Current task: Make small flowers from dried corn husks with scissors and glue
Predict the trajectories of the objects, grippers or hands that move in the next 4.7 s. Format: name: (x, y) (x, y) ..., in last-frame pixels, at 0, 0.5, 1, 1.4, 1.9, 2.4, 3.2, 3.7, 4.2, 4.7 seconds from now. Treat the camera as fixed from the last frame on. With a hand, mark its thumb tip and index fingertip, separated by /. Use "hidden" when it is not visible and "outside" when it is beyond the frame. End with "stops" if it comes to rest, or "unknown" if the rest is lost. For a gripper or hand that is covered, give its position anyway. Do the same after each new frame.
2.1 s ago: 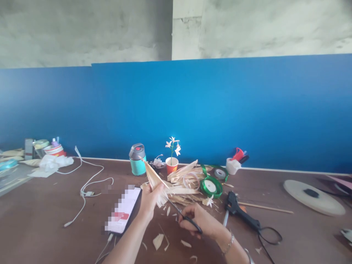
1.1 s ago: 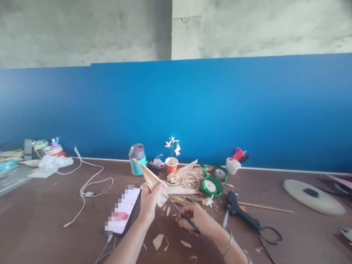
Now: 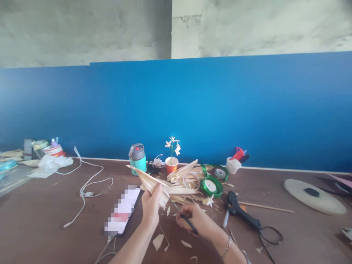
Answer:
left hand: (162, 184)/(161, 184) (161, 184)/(159, 190) (160, 185)/(160, 192) (160, 185)/(159, 195) (161, 186)/(159, 193) (158, 181)/(157, 182) (162, 185)/(162, 185) stops

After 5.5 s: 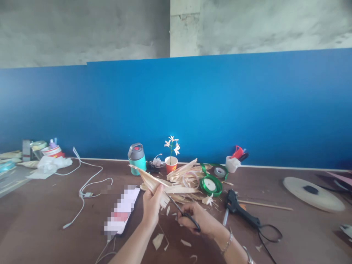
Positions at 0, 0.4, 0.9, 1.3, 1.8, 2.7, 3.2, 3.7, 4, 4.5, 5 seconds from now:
right hand: (176, 222)/(179, 221) (177, 223)/(180, 222) (177, 223)/(180, 222) (177, 223)/(180, 222) (177, 222)/(181, 222) (179, 223)/(180, 222) (182, 224)/(182, 224) (183, 224)/(183, 224) stops

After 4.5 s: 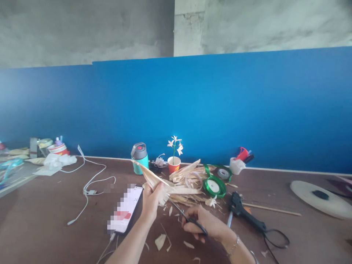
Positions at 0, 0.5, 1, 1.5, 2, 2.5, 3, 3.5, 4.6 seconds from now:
large pointed corn husk: (153, 180) (155, 181) (155, 180) (155, 180) (154, 181) (153, 183) (152, 184) (150, 186) (149, 189)
right hand: (185, 229)/(184, 228) (185, 229)/(184, 228) (184, 229)/(184, 227) (185, 228)/(184, 227) (185, 226)/(183, 226) (184, 226)/(183, 226) (183, 227)/(183, 227) (180, 226)/(180, 226) (178, 227)/(178, 228)

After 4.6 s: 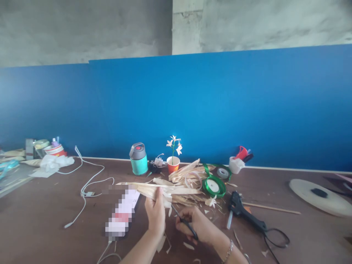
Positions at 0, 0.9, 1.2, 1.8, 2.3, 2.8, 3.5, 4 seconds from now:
black-handled scissors: (183, 219) (183, 220) (183, 219) (186, 215) (192, 202) (192, 203) (189, 218) (189, 218)
large pointed corn husk: (148, 190) (149, 189) (150, 189) (146, 188) (166, 192) (167, 192) (154, 180) (157, 181)
left hand: (161, 187)/(162, 186) (163, 187)/(163, 188) (164, 187)/(166, 190) (156, 184)/(160, 192) (177, 194)/(181, 203) (177, 194)/(180, 196) (163, 183)/(161, 186) (165, 185)/(164, 186)
right hand: (177, 228)/(178, 229) (177, 226)/(178, 227) (177, 226)/(178, 227) (180, 224)/(182, 220) (179, 206)/(185, 200) (180, 206)/(185, 200) (185, 228)/(182, 227) (185, 227)/(182, 228)

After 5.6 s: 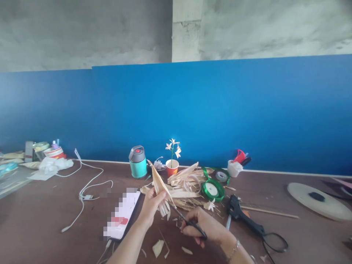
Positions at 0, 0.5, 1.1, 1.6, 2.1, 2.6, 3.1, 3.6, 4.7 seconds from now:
black-handled scissors: (188, 223) (187, 222) (188, 222) (190, 206) (194, 206) (199, 203) stops
large pointed corn husk: (159, 185) (159, 186) (159, 186) (158, 188) (178, 183) (185, 180) (183, 182) stops
small cut husk petal: hidden hidden hidden (153, 236) (153, 236) (153, 236) (153, 236) hidden (174, 220)
left hand: (167, 191)/(166, 191) (168, 191)/(167, 192) (167, 191)/(165, 191) (167, 190)/(166, 190) (163, 186)/(163, 185) (158, 202)/(159, 201) (155, 211)/(159, 212) (152, 238)/(157, 230) (167, 218)/(174, 215)
right hand: (183, 233)/(182, 234) (182, 232)/(182, 232) (183, 232)/(184, 233) (179, 214)/(182, 204) (182, 206)/(187, 199) (190, 198)/(193, 192) stops

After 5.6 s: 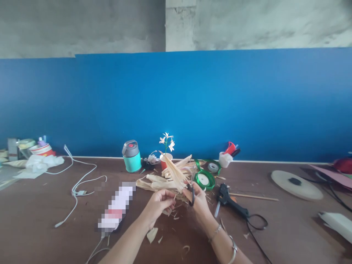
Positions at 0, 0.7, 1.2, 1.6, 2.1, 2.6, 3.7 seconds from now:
black-handled scissors: (191, 192) (184, 197) (176, 205) stops
large pointed corn husk: (175, 175) (159, 182) (145, 177) (150, 177) stops
left hand: (175, 200)/(174, 198) (168, 188)/(165, 196) (155, 181)/(151, 192) (159, 183)/(155, 193) stops
right hand: (181, 190)/(184, 184) (173, 200)/(176, 193) (167, 213)/(169, 211) (168, 212)/(168, 211) (168, 212)/(168, 211) (168, 212)/(168, 211) (169, 212)/(171, 214)

